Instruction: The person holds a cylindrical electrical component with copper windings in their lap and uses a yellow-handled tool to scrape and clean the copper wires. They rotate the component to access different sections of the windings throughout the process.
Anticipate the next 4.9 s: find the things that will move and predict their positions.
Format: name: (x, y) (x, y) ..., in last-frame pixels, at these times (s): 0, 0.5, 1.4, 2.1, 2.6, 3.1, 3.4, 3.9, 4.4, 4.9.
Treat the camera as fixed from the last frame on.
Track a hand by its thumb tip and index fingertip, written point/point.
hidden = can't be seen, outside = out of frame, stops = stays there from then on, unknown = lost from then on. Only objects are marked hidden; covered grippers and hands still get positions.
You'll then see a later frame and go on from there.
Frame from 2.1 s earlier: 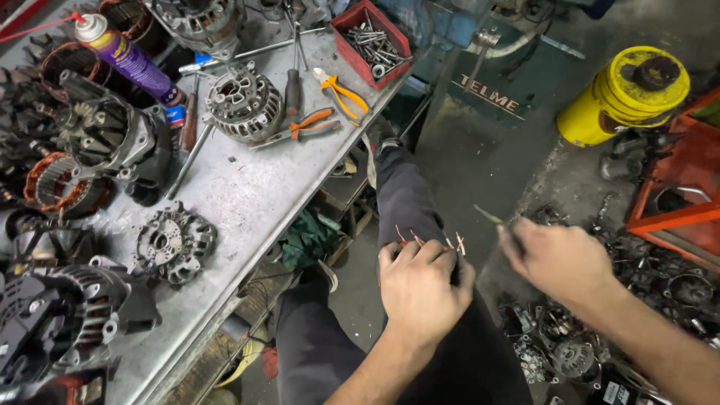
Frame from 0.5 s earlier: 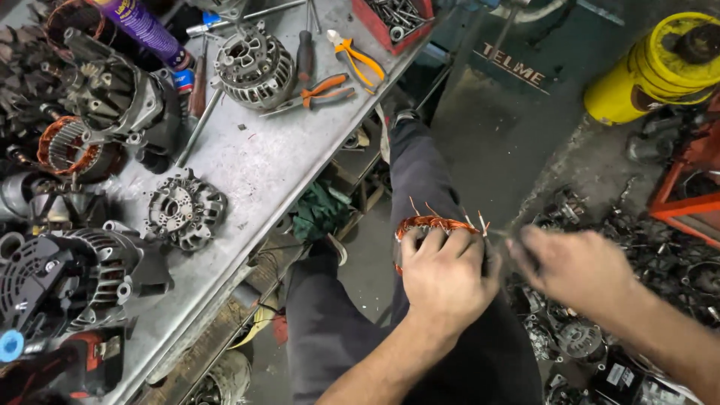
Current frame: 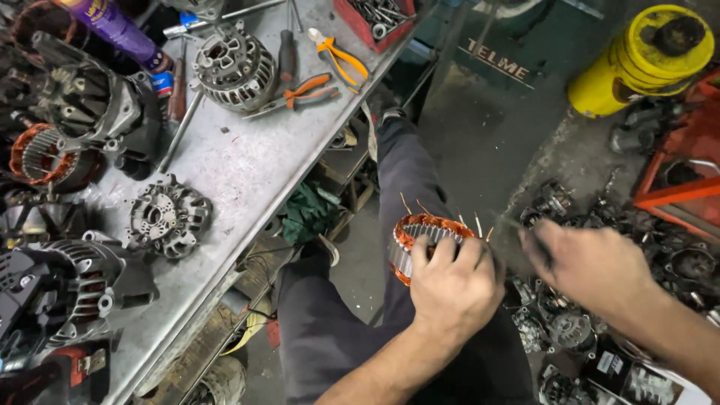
yellow-handled knife: (522, 227) (515, 245) (515, 230) (514, 213) (511, 214) (507, 211) (520, 240) (539, 237) (535, 224) (529, 242)
left hand: (495, 258)/(482, 259) (499, 253)/(483, 252) (497, 255)/(480, 257) (493, 250)/(471, 250) (453, 243)/(456, 227) (480, 243)/(462, 235) (494, 270)/(482, 254) (498, 268)/(486, 266) (498, 261)/(484, 265) (496, 258)/(477, 261)
right hand: (525, 239)/(554, 245) (516, 261)/(539, 252) (516, 241)/(540, 245) (517, 227)/(539, 231) (522, 227)/(525, 218) (505, 226)/(505, 223) (521, 252)/(530, 246) (540, 242)/(572, 258) (533, 236)/(565, 254) (525, 249)/(544, 245)

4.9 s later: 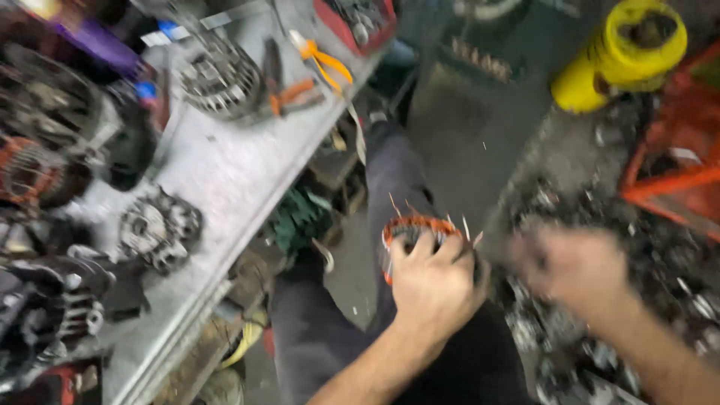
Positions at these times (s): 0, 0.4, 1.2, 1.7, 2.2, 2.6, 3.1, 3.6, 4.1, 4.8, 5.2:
copper-wound stator ring: (423, 244) (429, 254) (416, 258) (436, 290) (416, 259) (413, 255) (412, 255) (417, 253) (418, 253) (416, 239) (421, 241)
yellow-handled knife: (515, 241) (485, 211) (480, 211) (483, 238) (472, 287) (466, 207) (443, 190) (455, 218) (470, 199) (483, 225) (489, 218)
left hand: (482, 260)/(464, 264) (441, 252)/(433, 246) (419, 258)/(411, 249) (444, 276)/(430, 266) (441, 250)/(426, 238) (420, 231)/(407, 227) (415, 235)/(407, 216) (417, 229)/(411, 217) (426, 235)/(421, 223) (452, 243)/(448, 225) (458, 245)/(450, 232)
right hand: (511, 248)/(530, 243) (483, 215)/(512, 226) (473, 218)/(484, 204) (466, 265)/(460, 239) (462, 323)/(480, 300) (439, 234)/(466, 220) (452, 195)/(450, 199) (451, 223)/(478, 225) (470, 209)/(507, 217) (480, 237)/(521, 245) (494, 233)/(537, 242)

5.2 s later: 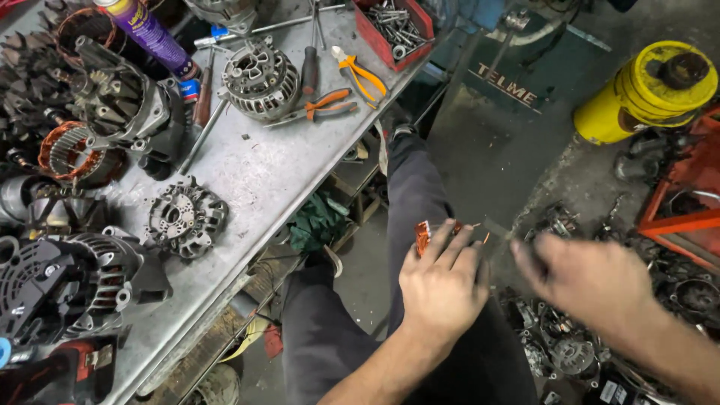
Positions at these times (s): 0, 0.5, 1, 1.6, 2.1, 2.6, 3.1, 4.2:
copper-wound stator ring: (444, 252) (448, 251) (448, 253) (448, 267) (456, 270) (456, 265) (448, 255) (444, 253)
yellow-handled knife: (513, 237) (508, 247) (520, 226) (514, 236) (521, 221) (500, 252) (497, 249) (509, 262)
left hand: (482, 260)/(475, 246) (490, 260)/(481, 247) (488, 259)/(478, 245) (466, 253)/(472, 235) (474, 242)/(474, 228) (487, 276)/(476, 252) (489, 266)/(480, 247) (492, 272)/(481, 254)
right hand: (517, 253)/(559, 266) (515, 261)/(549, 271) (522, 238)/(558, 259) (532, 241)/(527, 260) (525, 239)/(518, 243) (504, 261)/(529, 270) (510, 266)/(515, 251) (520, 287)/(536, 276)

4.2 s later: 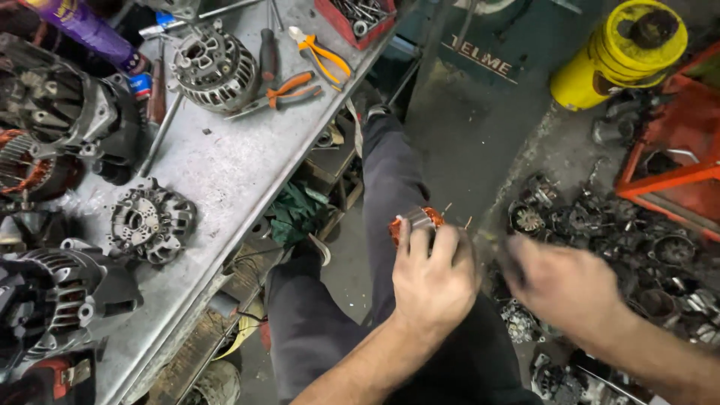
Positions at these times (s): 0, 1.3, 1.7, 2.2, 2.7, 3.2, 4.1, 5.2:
copper-wound stator ring: (424, 236) (427, 239) (424, 240) (426, 250) (441, 266) (438, 277) (436, 259) (440, 257)
yellow-handled knife: (493, 239) (480, 237) (485, 241) (490, 211) (481, 238) (468, 219) (484, 237) (498, 249)
left hand: (474, 252)/(461, 234) (476, 267)/(467, 254) (474, 267)/(465, 249) (468, 262)/(458, 257) (456, 266)/(450, 243) (442, 259)/(434, 247) (457, 251)/(446, 242) (482, 258)/(466, 246)
right hand: (506, 263)/(520, 250) (488, 258)/(497, 240) (487, 260)/(502, 244) (485, 232)/(486, 209) (472, 258)/(466, 243) (470, 233)/(465, 220) (483, 248)/(517, 250) (505, 270)/(531, 262)

